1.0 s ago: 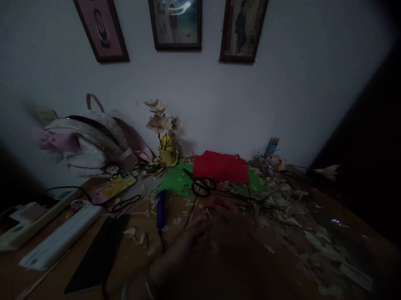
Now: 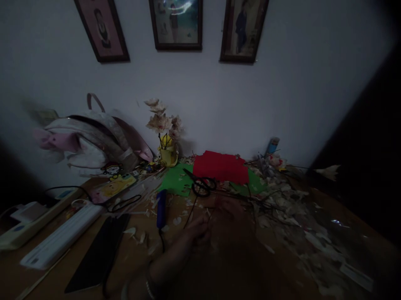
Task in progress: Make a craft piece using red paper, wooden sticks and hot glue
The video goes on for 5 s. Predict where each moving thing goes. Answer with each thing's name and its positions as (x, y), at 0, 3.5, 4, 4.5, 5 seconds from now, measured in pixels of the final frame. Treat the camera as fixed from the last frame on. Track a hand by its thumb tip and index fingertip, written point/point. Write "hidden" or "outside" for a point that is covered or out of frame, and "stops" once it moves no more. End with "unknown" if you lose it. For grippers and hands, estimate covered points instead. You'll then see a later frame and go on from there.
left hand: (208, 225)/(206, 226) (201, 215)/(198, 224) (202, 216)/(201, 224) (205, 219)/(201, 235) (202, 217)/(197, 229)
right hand: (221, 205)/(220, 203) (248, 199)/(249, 202) (222, 201)/(220, 206) unknown

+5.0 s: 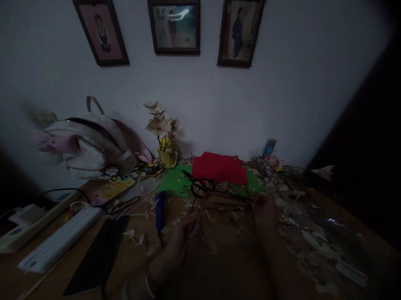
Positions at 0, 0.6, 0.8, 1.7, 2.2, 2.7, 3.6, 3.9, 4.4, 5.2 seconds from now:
thin dark stick with red paper tip: (189, 238) (188, 237) (187, 236) (187, 235) (187, 236) (192, 238) (196, 237) (203, 235) (216, 230) (217, 223)
left hand: (200, 217)/(196, 230) (196, 213)/(193, 224) (193, 210)/(191, 215) (194, 210)/(191, 214) (194, 211)/(193, 215) (203, 218)/(198, 233) (204, 215)/(207, 228) (208, 217)/(213, 228) (220, 192)/(218, 204) (220, 183)/(221, 189)

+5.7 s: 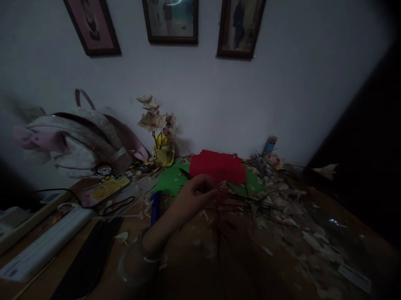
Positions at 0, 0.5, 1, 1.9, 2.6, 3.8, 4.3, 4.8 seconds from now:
left hand: (220, 192)/(216, 193) (222, 198)/(220, 201) (219, 193)/(216, 197) (216, 196)/(220, 201) (219, 200)/(217, 199) (219, 209)/(223, 206) (217, 207)/(218, 209) (218, 203)/(218, 201)
right hand: (211, 218)/(207, 212) (211, 217)/(207, 211) (214, 215)/(209, 210) (222, 215)/(218, 233) (217, 218)/(211, 212) (221, 221)/(218, 238) (223, 222)/(216, 236) (218, 219)/(212, 219)

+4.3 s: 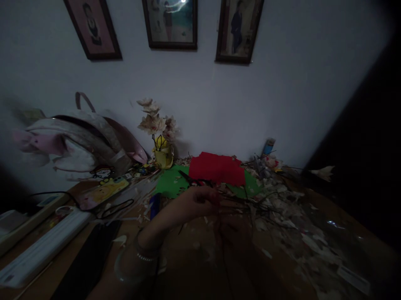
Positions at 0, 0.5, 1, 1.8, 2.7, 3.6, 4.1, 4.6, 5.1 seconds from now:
thin dark stick with red paper tip: (221, 233) (224, 233) (228, 232) (231, 232) (231, 232) (232, 231) (234, 231) (236, 230) (237, 233)
left hand: (216, 210)/(217, 212) (217, 205)/(217, 203) (219, 207)/(220, 206) (224, 198)/(222, 200) (225, 202)/(223, 203) (225, 204)/(223, 205) (224, 203)/(225, 201) (224, 205)/(225, 192) (221, 205)/(225, 194)
right hand: (222, 225)/(215, 238) (218, 221)/(211, 222) (228, 215)/(221, 227) (227, 210)/(222, 225) (226, 209)/(220, 224) (225, 207)/(217, 207) (227, 208)/(218, 207) (228, 206)/(222, 216) unknown

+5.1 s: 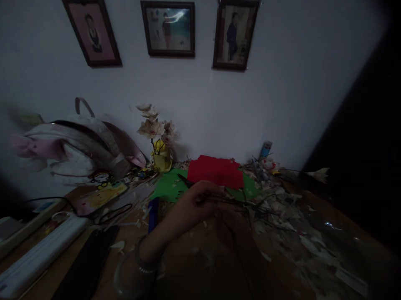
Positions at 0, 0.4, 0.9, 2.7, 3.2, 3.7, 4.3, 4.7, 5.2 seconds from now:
thin dark stick with red paper tip: (234, 235) (240, 232) (243, 232) (246, 233) (240, 233) (237, 234) stops
left hand: (219, 207)/(223, 196) (217, 199)/(218, 202) (211, 198)/(212, 200) unknown

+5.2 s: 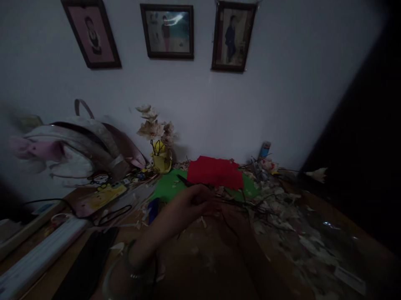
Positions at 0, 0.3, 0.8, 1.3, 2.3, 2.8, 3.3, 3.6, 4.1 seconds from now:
thin dark stick with red paper tip: (236, 235) (235, 235) (233, 236) (229, 237) (226, 239) (222, 241) (215, 241) (217, 241) (208, 240)
left hand: (213, 204)/(215, 202) (215, 208)/(218, 195) (218, 202)/(215, 199) (216, 197)/(215, 202) (220, 208)/(216, 209) (220, 211)/(219, 217) (221, 218)/(221, 225) stops

